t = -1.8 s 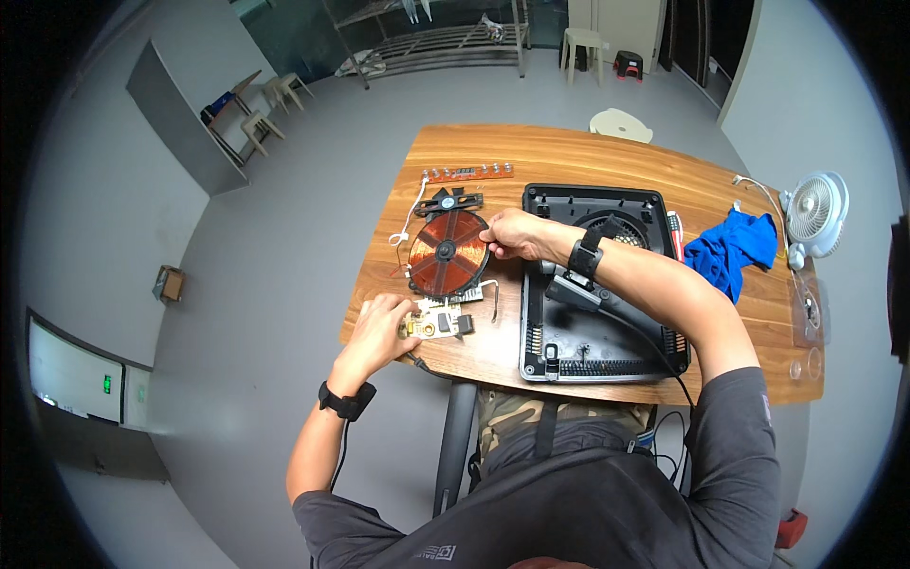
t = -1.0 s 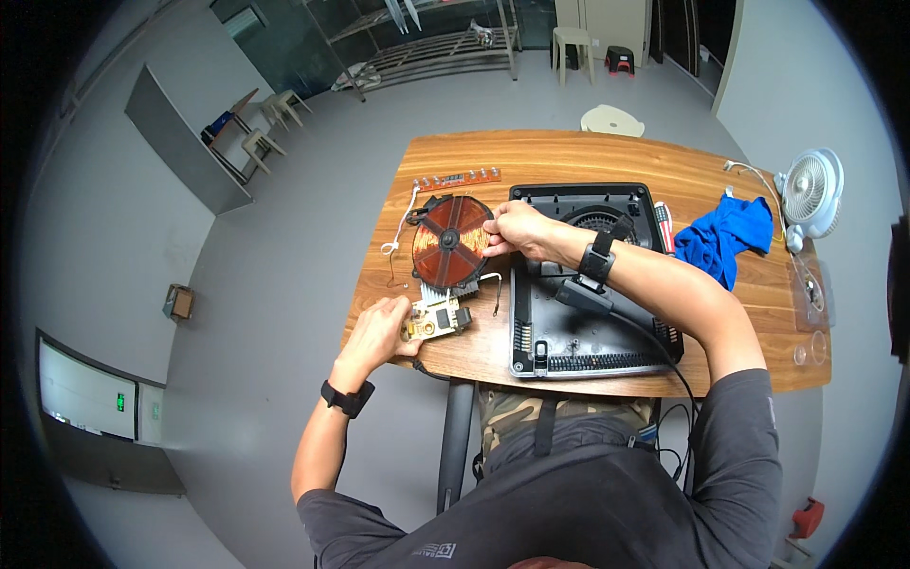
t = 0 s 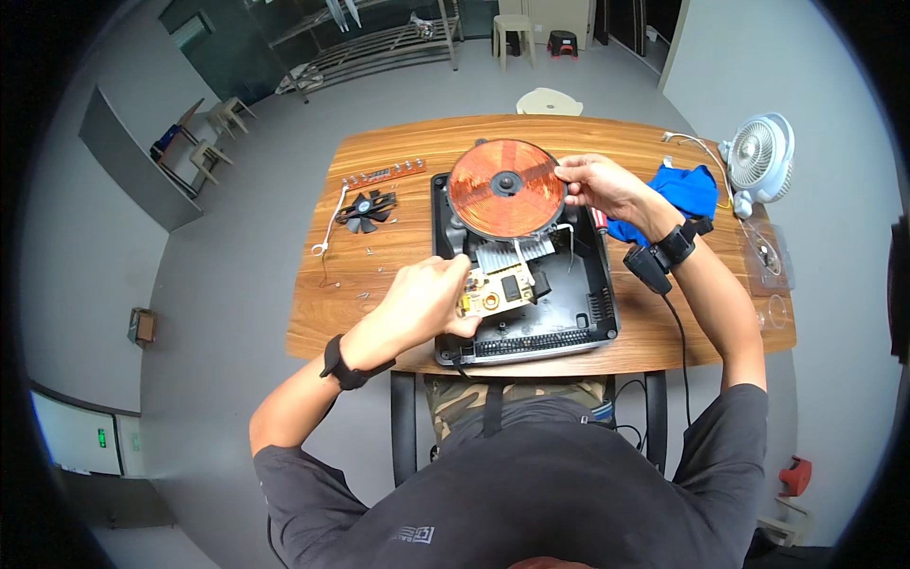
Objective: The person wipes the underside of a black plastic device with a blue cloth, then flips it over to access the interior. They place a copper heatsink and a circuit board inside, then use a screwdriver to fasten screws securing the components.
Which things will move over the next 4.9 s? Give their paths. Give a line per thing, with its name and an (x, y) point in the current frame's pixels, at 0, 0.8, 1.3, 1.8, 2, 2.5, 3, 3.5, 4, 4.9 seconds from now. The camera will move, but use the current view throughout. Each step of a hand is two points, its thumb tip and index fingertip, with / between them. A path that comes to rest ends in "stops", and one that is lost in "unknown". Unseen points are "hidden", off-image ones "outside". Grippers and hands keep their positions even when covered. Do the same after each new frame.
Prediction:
round copper coil: (506, 185) (524, 219) (527, 226) stops
circuit board with heatsink: (495, 292) (525, 297) (520, 304) (504, 300) stops
left hand: (474, 318)/(453, 285) (501, 313)/(491, 282) (498, 317)/(485, 292) (465, 288)/(464, 281) (448, 292)/(456, 280) (459, 330)/(471, 317) (458, 335)/(463, 321) (462, 344)/(466, 332) (464, 349)/(466, 341) (450, 329)/(461, 285)
right hand: (553, 169)/(554, 177) (560, 201)/(562, 209) (564, 208)/(571, 215) (563, 220)/(565, 216) (565, 223)/(572, 207) (555, 284)/(563, 273) (564, 332)/(568, 305) (561, 330)/(569, 305) (561, 328)/(571, 304) (553, 329)/(553, 298)

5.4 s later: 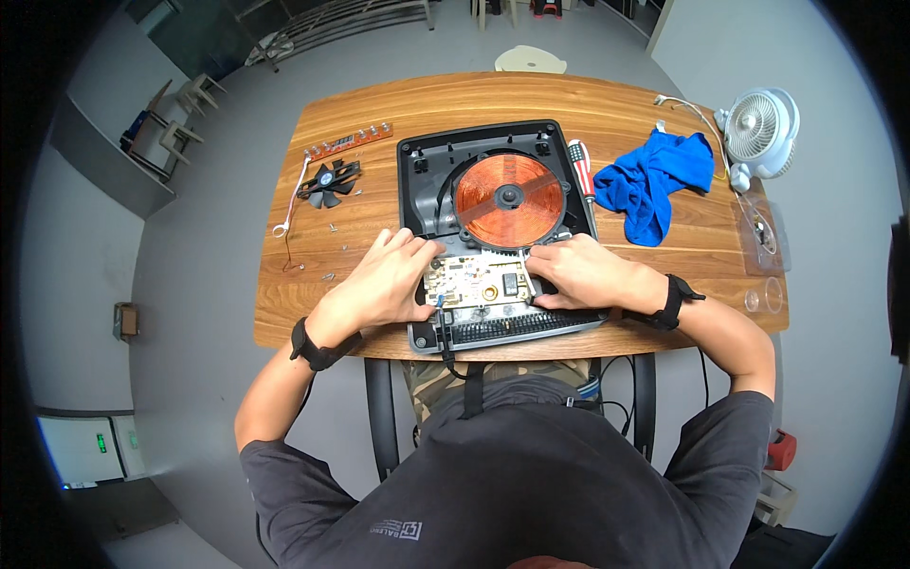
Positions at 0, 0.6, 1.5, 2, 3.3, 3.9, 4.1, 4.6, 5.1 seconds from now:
circuit board with heatsink: (481, 280) (500, 277) stops
red, white and black screwdriver: (582, 171) (582, 171) (582, 171) (585, 162) (540, 121) (502, 160) (483, 196) (481, 209) (481, 217)
left hand: (426, 306)/(440, 251) (447, 301)/(458, 232) (450, 306)/(457, 234) (363, 239)/(367, 226) (348, 243)/(344, 241) (379, 243)/(380, 239) (422, 265)/(424, 257) (439, 274)/(441, 263) (441, 275)/(444, 264)
right hand: (540, 301)/(539, 273) (557, 298)/(561, 272) (578, 213)/(583, 207) (579, 169)/(596, 157) (531, 118)/(550, 85) (491, 172)/(509, 115) (476, 214)/(486, 148) (470, 234)/(480, 170) (470, 244)/(473, 179)

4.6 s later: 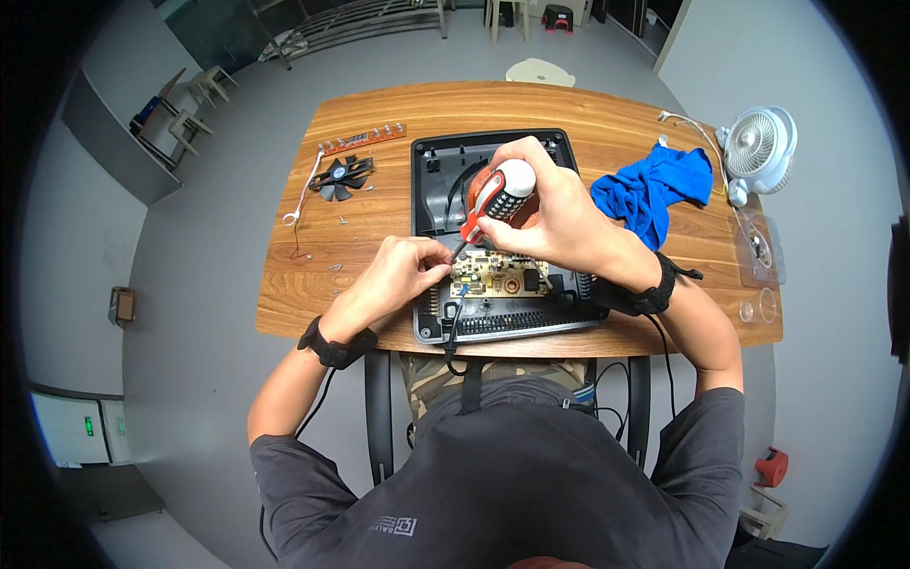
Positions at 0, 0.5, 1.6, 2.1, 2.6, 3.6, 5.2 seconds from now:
red, white and black screwdriver: (493, 201) (493, 208) (484, 226) (464, 238) (476, 227) (478, 232) (445, 249)
left hand: (445, 268)/(448, 258) (447, 270)/(450, 259) (444, 306)/(457, 257) (447, 299)/(460, 254) (449, 299)/(462, 242) (446, 293)/(460, 234) (448, 296)/(449, 260)
right hand: (480, 226)/(493, 166) (480, 235)/(487, 175) (473, 253)/(475, 194) (461, 267)/(455, 212) (473, 256)/(474, 201) (476, 262)/(474, 206) (448, 274)/(433, 234)

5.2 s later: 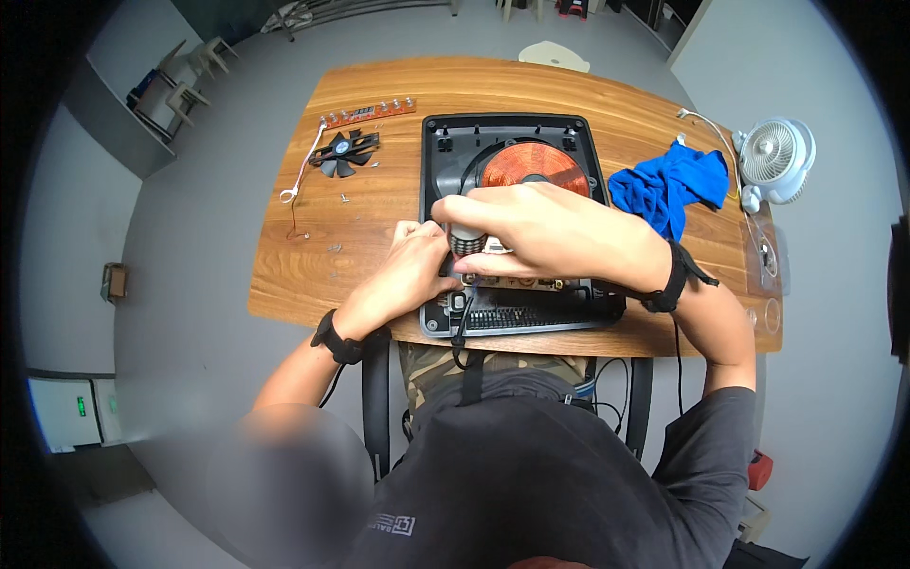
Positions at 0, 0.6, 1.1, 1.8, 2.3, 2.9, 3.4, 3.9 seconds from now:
right hand: (466, 267)/(450, 221) (423, 244)/(474, 216) (421, 254)/(444, 228) (411, 245)/(438, 213) (432, 255)/(443, 221) (456, 246)/(461, 211) (453, 246)/(458, 212) (445, 247)/(462, 211)

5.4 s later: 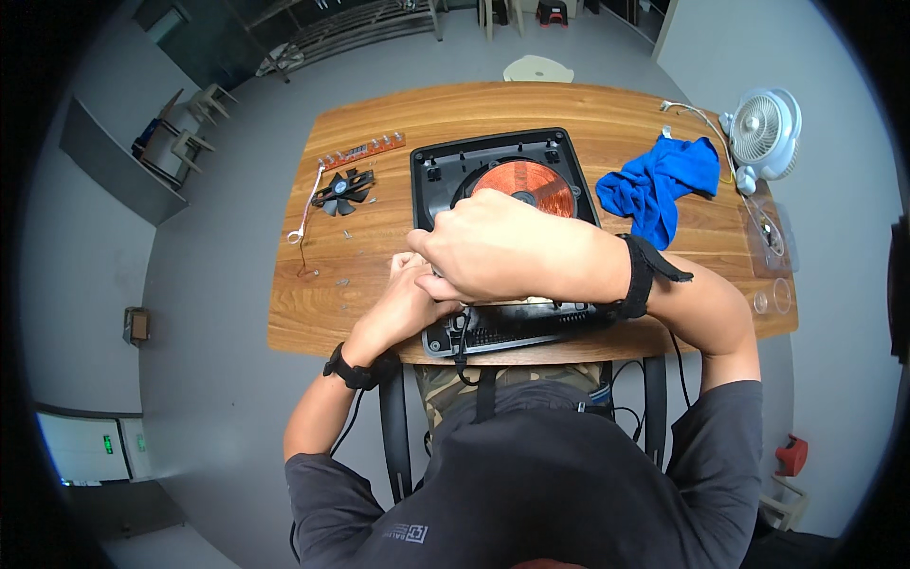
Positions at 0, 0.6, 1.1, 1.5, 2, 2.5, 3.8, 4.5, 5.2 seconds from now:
circuit board with heatsink: (515, 302) (517, 301) (518, 301) (535, 300) (536, 300) (513, 300) (513, 292) stops
left hand: (459, 305)/(462, 282) (461, 302)/(464, 280) (455, 305)/(454, 281) (453, 306)/(453, 280) (454, 306)/(460, 274) (454, 306)/(456, 279) (366, 255)/(371, 232) (360, 251)/(365, 232) (385, 249)/(392, 240)
right hand: (429, 279)/(443, 249) (435, 286)/(441, 252) (435, 282)/(446, 253) (448, 279)/(439, 241) (444, 274)/(449, 243) (437, 274)/(457, 243) (438, 286)/(444, 255) stops

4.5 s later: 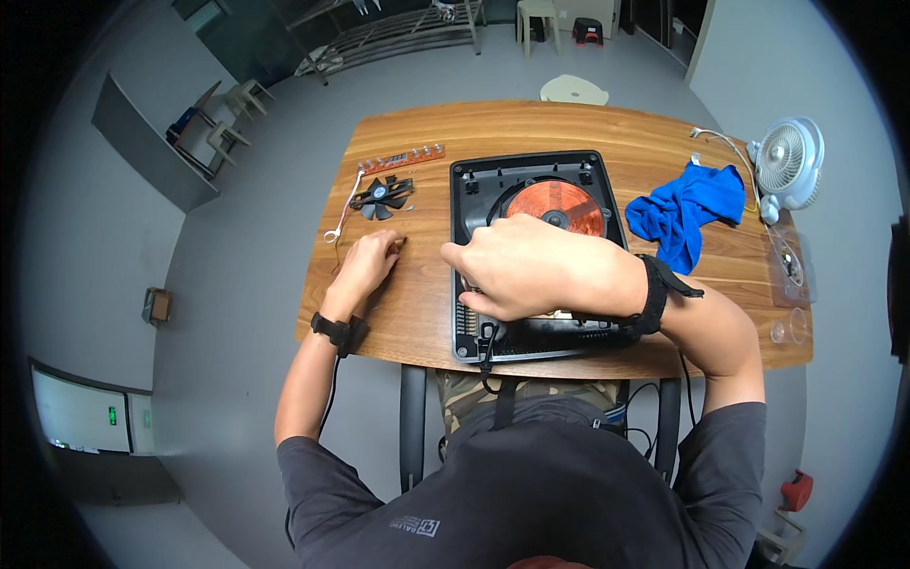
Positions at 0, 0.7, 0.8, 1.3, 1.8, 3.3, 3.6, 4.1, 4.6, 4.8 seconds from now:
red, white and black screwdriver: hidden hidden hidden (474, 249) (506, 226) (519, 218) (528, 216) (509, 230) stops
small metal screw: hidden hidden hidden hidden (471, 264) (477, 268) (481, 269) (490, 273) (486, 269) (484, 267)
left hand: (394, 255)/(401, 237) (421, 255)/(428, 247) (429, 253)/(439, 245) (462, 268)/(462, 251) (465, 270)/(471, 254) (474, 273)/(484, 251) (473, 279)/(478, 256) (490, 320)/(490, 270) stops
right hand: (470, 292)/(476, 264) (472, 298)/(475, 265) (475, 307)/(475, 271) (473, 274)/(487, 232) (506, 246)/(522, 216) (519, 235)/(538, 204) (526, 232)/(545, 200) (512, 243)/(527, 215) stops

